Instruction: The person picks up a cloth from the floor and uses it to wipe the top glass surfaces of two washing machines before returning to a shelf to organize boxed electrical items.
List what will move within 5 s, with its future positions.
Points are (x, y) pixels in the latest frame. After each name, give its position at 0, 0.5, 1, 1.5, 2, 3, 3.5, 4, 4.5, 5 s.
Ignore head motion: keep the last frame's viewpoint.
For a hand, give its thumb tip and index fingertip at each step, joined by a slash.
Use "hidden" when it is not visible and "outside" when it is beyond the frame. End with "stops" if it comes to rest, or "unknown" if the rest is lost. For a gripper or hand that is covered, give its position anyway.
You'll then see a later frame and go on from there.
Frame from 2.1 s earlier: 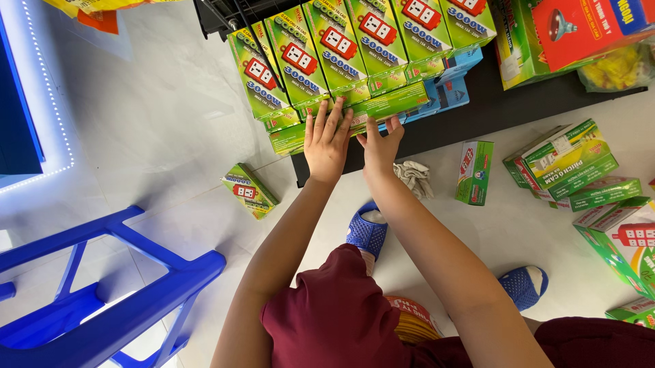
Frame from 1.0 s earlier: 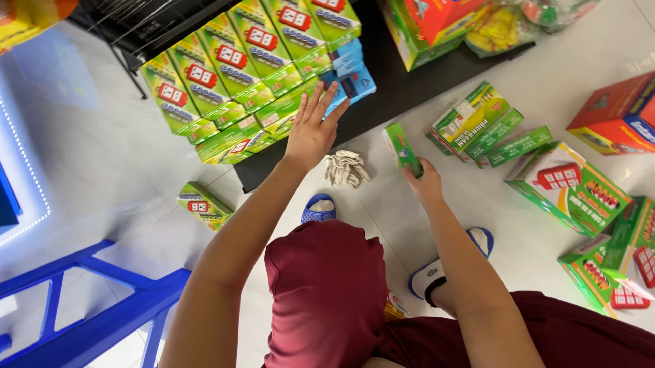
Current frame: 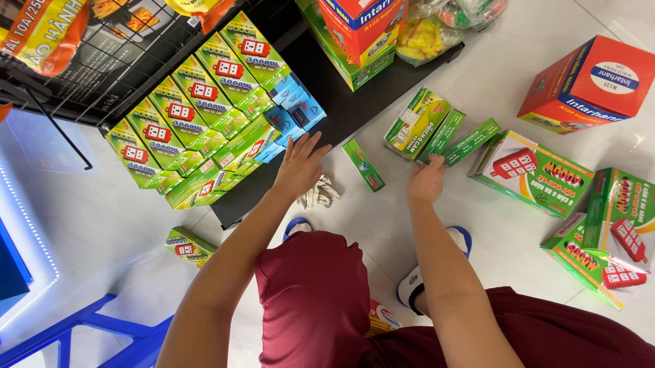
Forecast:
green and white socket box marked 35: (441, 136) (437, 148) (437, 112) (256, 130) (219, 173) (272, 154) (299, 129) (223, 173) (183, 180) (183, 180)
left hand: (320, 169)/(328, 146) (319, 168)/(327, 146) (327, 152)/(334, 121) (270, 163)/(247, 135) (174, 191)/(205, 171) (215, 179)/(226, 168) (237, 170)/(248, 162) (178, 194)/(189, 174) (173, 203)/(166, 195) (171, 203)/(162, 193)
right hand: (415, 164)/(431, 158) (410, 177)/(418, 160) (426, 147)/(439, 140) (289, 151)/(284, 123) (257, 149)/(256, 140) (279, 159)/(268, 167) (288, 160)/(276, 168) (270, 147)/(264, 154) (215, 167)/(217, 156) (217, 173)/(213, 153)

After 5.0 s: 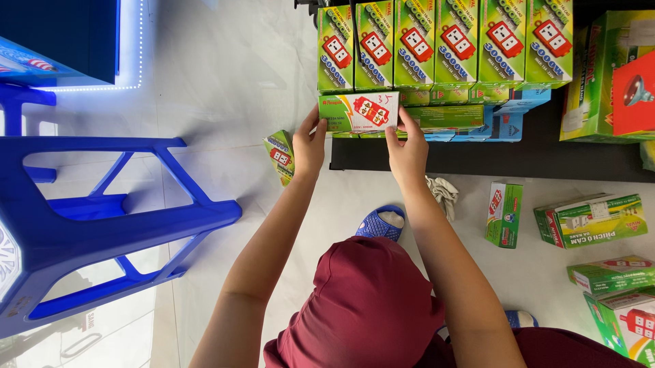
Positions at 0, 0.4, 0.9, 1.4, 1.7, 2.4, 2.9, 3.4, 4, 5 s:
green and white socket box with red outlet picture: (504, 215) (504, 215) (504, 215) (504, 215) (502, 209) (510, 161) (464, 165) (463, 136) (444, 109) (439, 106)
left hand: (324, 121)/(320, 103) (322, 119)/(319, 105) (320, 122)/(319, 110) (337, 122)/(344, 105) (400, 137)/(404, 113) (454, 186)/(454, 156) (426, 176)/(424, 143) (405, 153)/(407, 115) (397, 131)/(398, 99) (392, 129)/(405, 104)
right hand: (387, 127)/(399, 105) (385, 132)/(402, 107) (385, 136)/(401, 111) (474, 163)/(484, 154) (487, 215)/(521, 204) (512, 176)/(510, 156) (506, 166)/(519, 156) (503, 147)/(504, 136) (483, 117)/(482, 108) (460, 130)/(502, 116)

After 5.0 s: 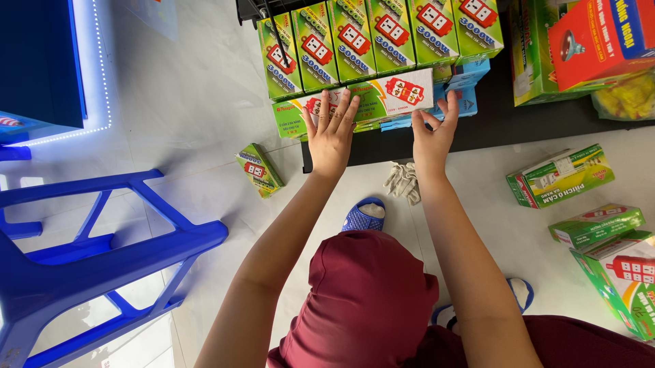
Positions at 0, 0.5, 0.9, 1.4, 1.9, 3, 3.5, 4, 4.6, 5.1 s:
green and white socket box with red outlet picture: (597, 227) (597, 227) (597, 227) (599, 219) (598, 216) (498, 117) (489, 120) (531, 120) (516, 134) (496, 101)
left hand: (350, 123)/(356, 97) (368, 138)/(374, 111) (452, 150)/(481, 136) (586, 191)/(608, 193) (479, 168)/(491, 160) (477, 117)/(470, 98) (436, 80)/(460, 99) (365, 41)/(383, 41) (409, 122)/(421, 96) (402, 131)/(416, 98)
right hand: (416, 113)/(452, 93) (427, 134)/(441, 121) (490, 167)/(496, 160) (547, 218)/(566, 214) (573, 223)/(579, 227) (552, 145)/(560, 124) (542, 141)/(517, 127) (569, 148)/(554, 142) (545, 147)/(547, 144) (494, 108)/(518, 87)

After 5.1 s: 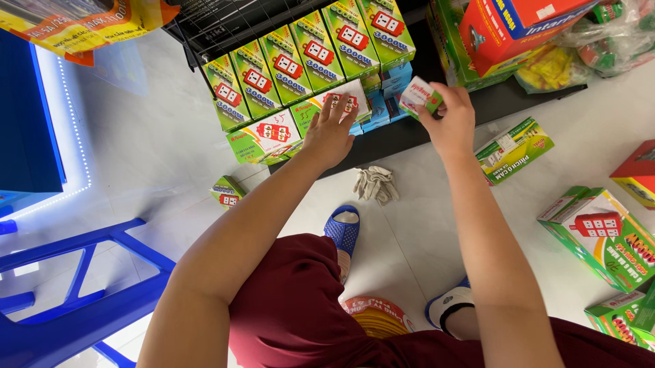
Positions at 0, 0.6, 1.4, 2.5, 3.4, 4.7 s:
green and white socket box with red outlet picture: (421, 98) (399, 89) (404, 91) (387, 93) (372, 74) (218, 83)
left hand: (350, 140)/(356, 109) (351, 143)/(357, 109) (351, 143)/(356, 109) (351, 145)/(356, 109) (325, 90)/(330, 89) (230, 109)/(218, 92)
right hand: (422, 104)/(436, 82) (413, 93)/(406, 71) (407, 99)/(415, 74) (381, 101)/(403, 97) (425, 66)/(410, 75) (247, 103)/(257, 106)

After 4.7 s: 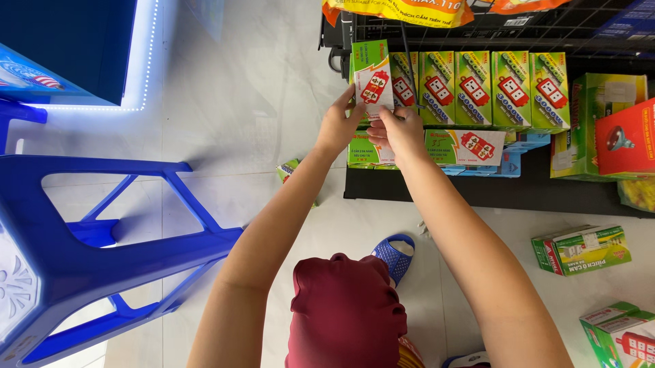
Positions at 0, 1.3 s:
left hand: (363, 106)/(354, 85) (312, 139)/(294, 125)
right hand: (383, 108)/(385, 113) (370, 120)/(374, 121)

